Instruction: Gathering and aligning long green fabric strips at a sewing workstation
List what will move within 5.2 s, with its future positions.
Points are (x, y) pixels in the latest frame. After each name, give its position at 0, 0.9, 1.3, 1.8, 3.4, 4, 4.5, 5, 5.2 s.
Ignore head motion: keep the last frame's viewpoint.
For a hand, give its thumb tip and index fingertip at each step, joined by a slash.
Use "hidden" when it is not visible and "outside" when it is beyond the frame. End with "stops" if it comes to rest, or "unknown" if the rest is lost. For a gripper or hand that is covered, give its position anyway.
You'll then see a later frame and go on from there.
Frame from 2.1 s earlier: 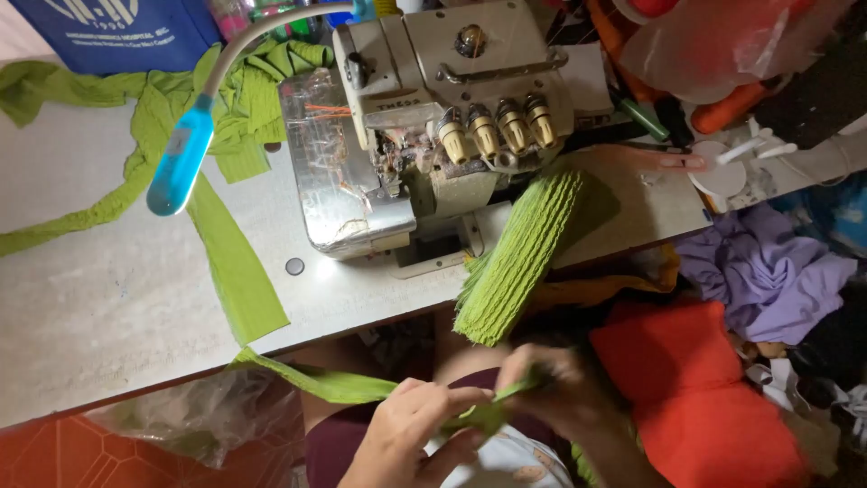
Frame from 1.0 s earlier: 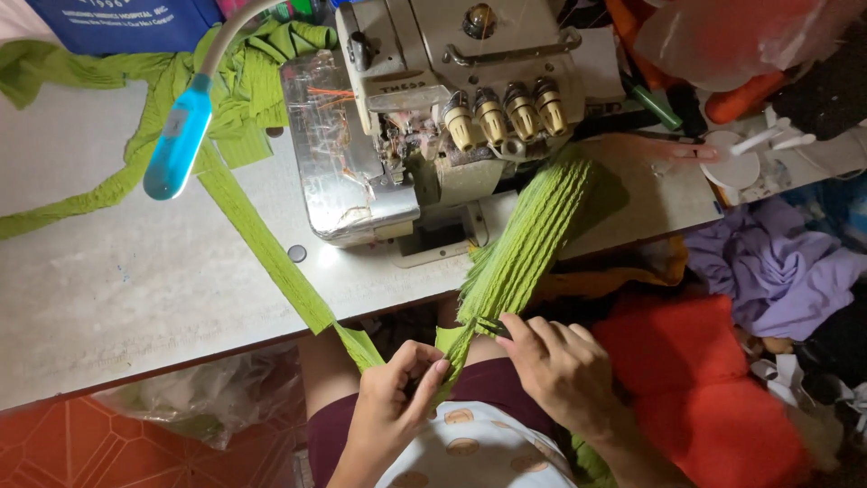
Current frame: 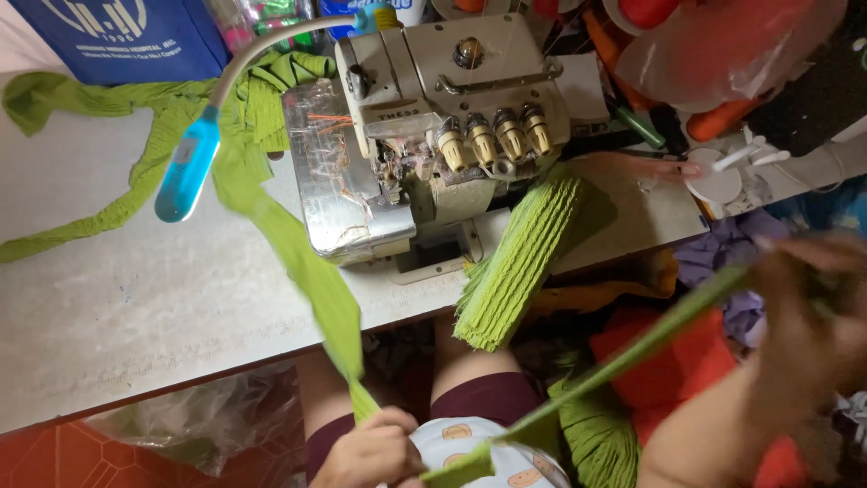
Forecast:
black thread snips: (499, 379) (480, 343) (527, 383) hidden (775, 263) (609, 310) (503, 340) hidden hidden
green fabric strip: (637, 352) (519, 261) hidden hidden hidden hidden hidden hidden hidden
green fabric strip: (325, 298) (299, 329) (304, 336) (612, 331) hidden hidden hidden hidden hidden
green fabric strip: hidden (252, 201) (252, 201) (365, 391) (614, 339) (519, 260) hidden hidden hidden
green fabric strip: hidden hidden hidden (261, 284) hidden (348, 382) (350, 386) (645, 372) (549, 253)
green fabric strip: hidden hidden hidden hidden (242, 277) (242, 277) (242, 277) (318, 387) (346, 367)
left hand: (432, 467)/(418, 477) (448, 388)/(439, 399) (481, 429)/(465, 419) (448, 439)/(442, 456) unknown
right hand: (760, 249)/(762, 254) (478, 353)/(485, 334) (503, 396)/(500, 397) (722, 209)/(738, 218) (716, 245)/(726, 245) (536, 305)/(549, 277) (490, 365)/(483, 334) (833, 324)/(820, 310) (610, 173)/(612, 175)

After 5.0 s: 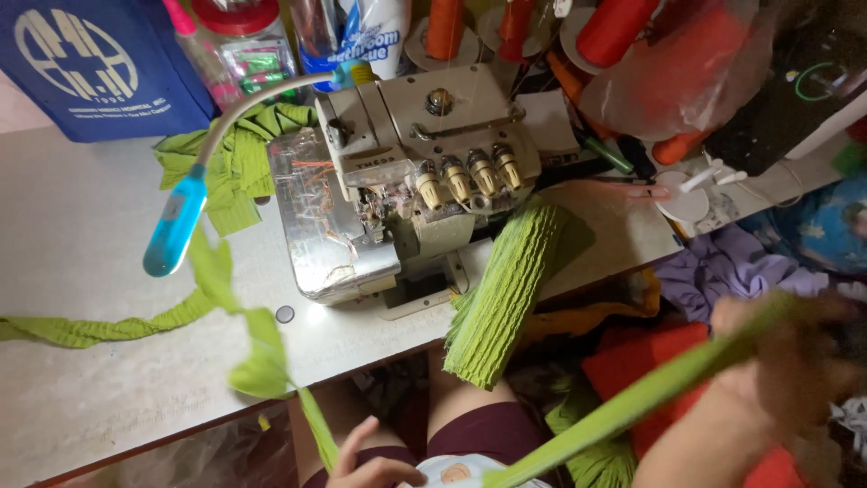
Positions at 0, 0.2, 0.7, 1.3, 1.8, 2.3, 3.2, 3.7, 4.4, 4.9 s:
black thread snips: hidden hidden hidden (482, 384) (502, 424) (493, 405) (480, 375) (526, 291) (569, 211) (566, 204)
green fabric strip: (637, 393) (539, 280) (508, 284) hidden hidden hidden hidden hidden hidden hidden
green fabric strip: (317, 427) (344, 405) (346, 391) (342, 397) (356, 395) (611, 374) (510, 283) hidden hidden hidden
green fabric strip: hidden (274, 256) (274, 256) (274, 256) (274, 256) (356, 409) (358, 390) (383, 393) (512, 298) (508, 291)
green fabric strip: hidden hidden hidden hidden hidden (297, 280) (297, 280) (297, 280) (349, 370) (352, 368)
left hand: (410, 478)/outside (439, 451)/(433, 461) (430, 414)/(443, 418) (431, 427)/(443, 425) (474, 469)/(472, 453) (450, 467)/outside (442, 407)/(437, 413) (489, 468)/(484, 452) (447, 398)/(456, 403) (449, 389)/(455, 383)
right hand: (810, 336)/(796, 323) (590, 201)/(591, 203) (525, 329)/(535, 300) (482, 395)/(491, 373) (486, 460)/(461, 424) (710, 293)/(727, 302) (479, 385)/(487, 361) (504, 458)/(514, 448) (547, 208)/(555, 215) (544, 197)/(559, 198)

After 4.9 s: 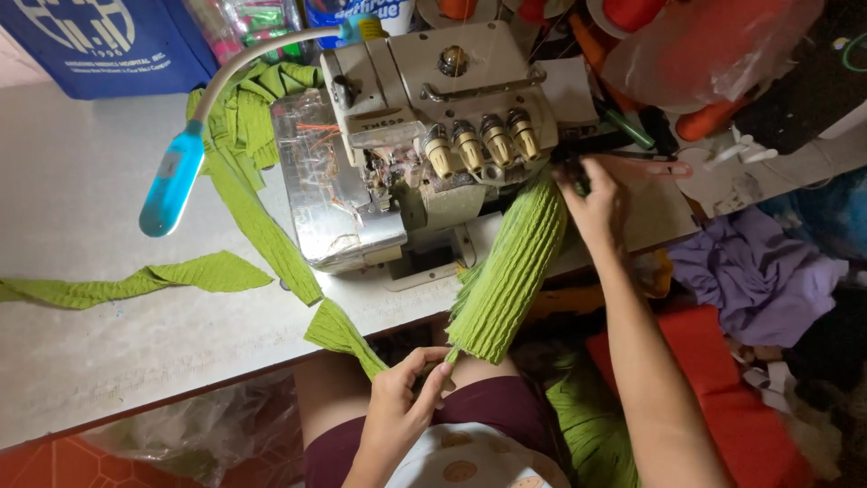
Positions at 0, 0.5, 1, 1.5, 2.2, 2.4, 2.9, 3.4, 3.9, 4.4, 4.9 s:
black thread snips: (577, 179) (476, 358) (562, 396) (549, 384) (534, 370) (531, 366) (475, 371) (398, 377) (436, 368) (523, 366) (460, 399)
green fabric strip: (349, 342) (354, 342) (381, 364) (626, 365) (517, 267) hidden hidden hidden hidden hidden hidden
green fabric strip: (264, 230) (264, 230) (264, 230) (379, 387) (351, 390) (350, 387) (413, 367) (314, 461) (347, 406) (385, 438) (385, 449)
left hand: (448, 365)/(455, 359) (454, 371)/(454, 376) (461, 426)/(454, 379) (422, 455)/(411, 463) (447, 373)/(458, 378) (442, 371)/(455, 374) (373, 366)/(411, 374) (284, 417)/(303, 433) (285, 403)/(326, 414) (371, 404)/(380, 421) (361, 460)/(360, 478)
right hand: (554, 170)/(571, 172) (472, 365)/(482, 345) (516, 393)/(518, 393) (745, 236)/(757, 259) (523, 327)/(536, 295) (501, 375)/(516, 336) (433, 314)/(377, 303) (386, 439)/(369, 435) (407, 417)/(414, 401) (503, 383)/(497, 387) (417, 403)/(415, 403)

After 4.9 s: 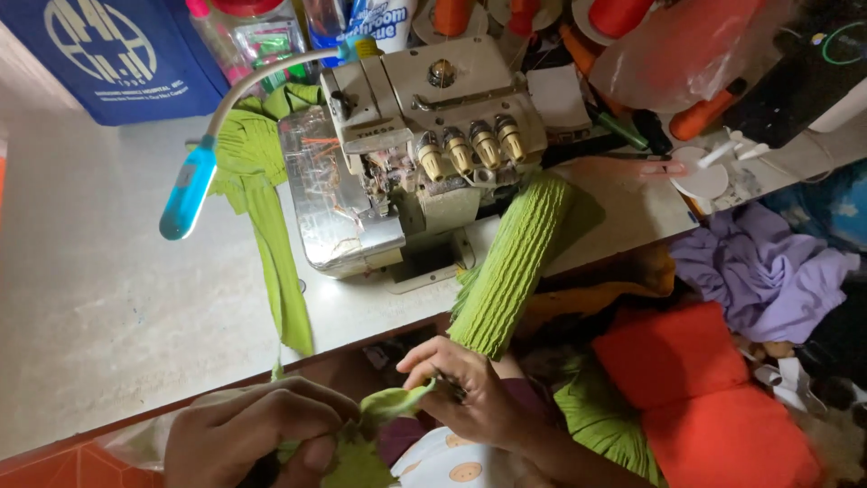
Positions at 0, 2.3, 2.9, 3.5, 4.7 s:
black thread snips: (450, 388) (782, 313) (560, 169) (593, 179) hidden
green fabric strip: (373, 427) (610, 373) (511, 265) (505, 265) hidden
green fabric strip: (279, 264) (343, 402) (369, 368) (367, 364) (613, 353)
green fabric strip: hidden (294, 272) (294, 272) (294, 272) (340, 397)
left hand: (342, 426)/(344, 446) (410, 461)/(442, 456) (438, 384)/(439, 389) (432, 370)/(436, 380) (414, 461)/(409, 481)
right hand: (409, 392)/(407, 393) (733, 298)/(720, 295) (537, 167)/(552, 179) (563, 172)/(597, 151) (777, 252)/(786, 254)

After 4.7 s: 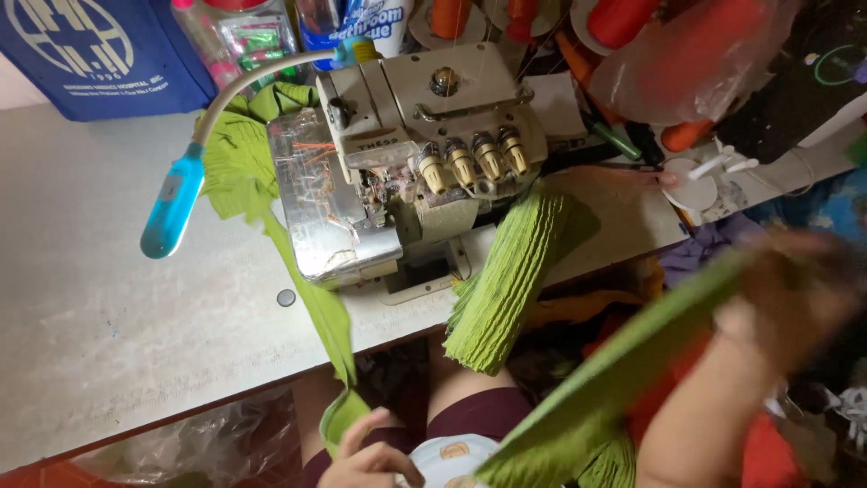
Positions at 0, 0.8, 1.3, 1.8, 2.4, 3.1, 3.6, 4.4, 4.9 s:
black thread snips: hidden (478, 366) (478, 371) (535, 275) (589, 183) (485, 366) (488, 360) (492, 350) (479, 350)
green fabric strip: (623, 366) (513, 266) hidden hidden hidden hidden hidden hidden hidden
green fabric strip: (344, 413) (375, 393) (387, 387) (593, 413) (514, 269) (512, 262) hidden hidden hidden
green fabric strip: (320, 305) (320, 305) (320, 305) (371, 362) (456, 384) (457, 397) (645, 367) (512, 263) hidden
green fabric strip: hidden hidden hidden hidden (314, 308) (314, 308) (371, 399) (454, 391) (457, 392)
left hand: (420, 477)/outside (446, 387)/(449, 402) (453, 395)/(452, 407) (461, 470)/(457, 455) (447, 387)/(445, 399) (452, 413)/(452, 420) (435, 478)/outside (456, 397)/(447, 408) (459, 405)/(450, 416)
right hand: (778, 264)/(788, 267) (475, 377)/(485, 352) (476, 382)/(483, 358) (727, 335)/(719, 330) (558, 184)/(585, 163) (484, 390)/(476, 353) (754, 251)/(780, 264) (488, 366)/(499, 340) (484, 363)/(485, 341)

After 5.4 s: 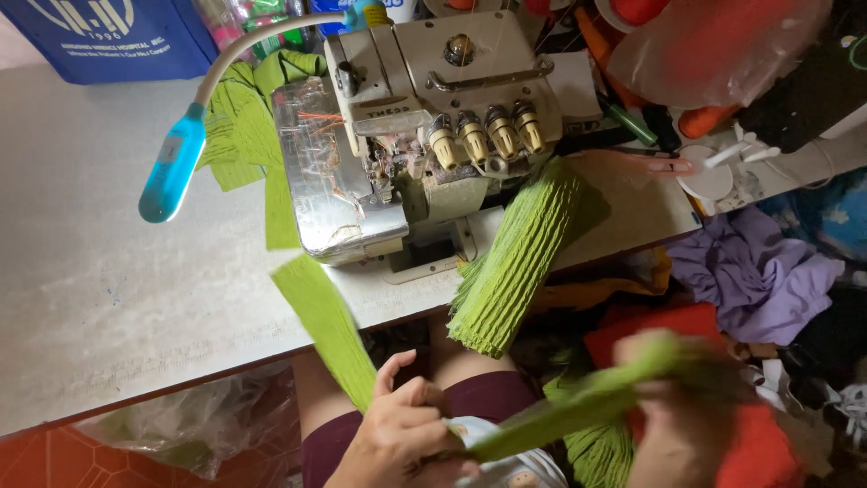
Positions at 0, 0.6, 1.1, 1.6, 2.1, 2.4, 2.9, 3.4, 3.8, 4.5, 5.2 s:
black thread snips: hidden hidden hidden (494, 345) (514, 372) (592, 384) (579, 163) (495, 344) (515, 359) (562, 305) (609, 251)
green fabric strip: (569, 407) (518, 259) (512, 258) hidden hidden hidden hidden hidden hidden hidden hidden
green fabric strip: (328, 328) (436, 396) (441, 377) (440, 381) (442, 390) (504, 429) (512, 266) (517, 251) hidden hidden hidden
green fabric strip: (280, 206) (280, 206) (280, 206) (280, 206) (280, 206) (280, 206) (440, 365) (447, 388) (460, 397) (535, 254) (516, 258)
green fabric strip: hidden hidden hidden hidden hidden hidden (305, 293) (305, 293) (305, 293) (376, 359) (366, 345)
left hand: (481, 464)/(446, 453) (432, 394)/(430, 410) (430, 381)/(426, 381) (428, 385)/(427, 385) (445, 407)/(449, 404) (472, 449)/(472, 424) (434, 383)/(424, 400) (442, 388)/(448, 384) (451, 403)/(459, 400) (443, 413)/(435, 430) (427, 372)/(423, 386)
right hand: (626, 382)/(632, 361) (571, 161)/(591, 182) (509, 334)/(519, 312) (490, 353)/(497, 330) (493, 391)/(488, 360) (561, 390)/(565, 388) (551, 167)/(587, 173) (491, 354)/(506, 332) (500, 388)/(491, 338) (601, 164)/(603, 166) (578, 244)/(593, 222)

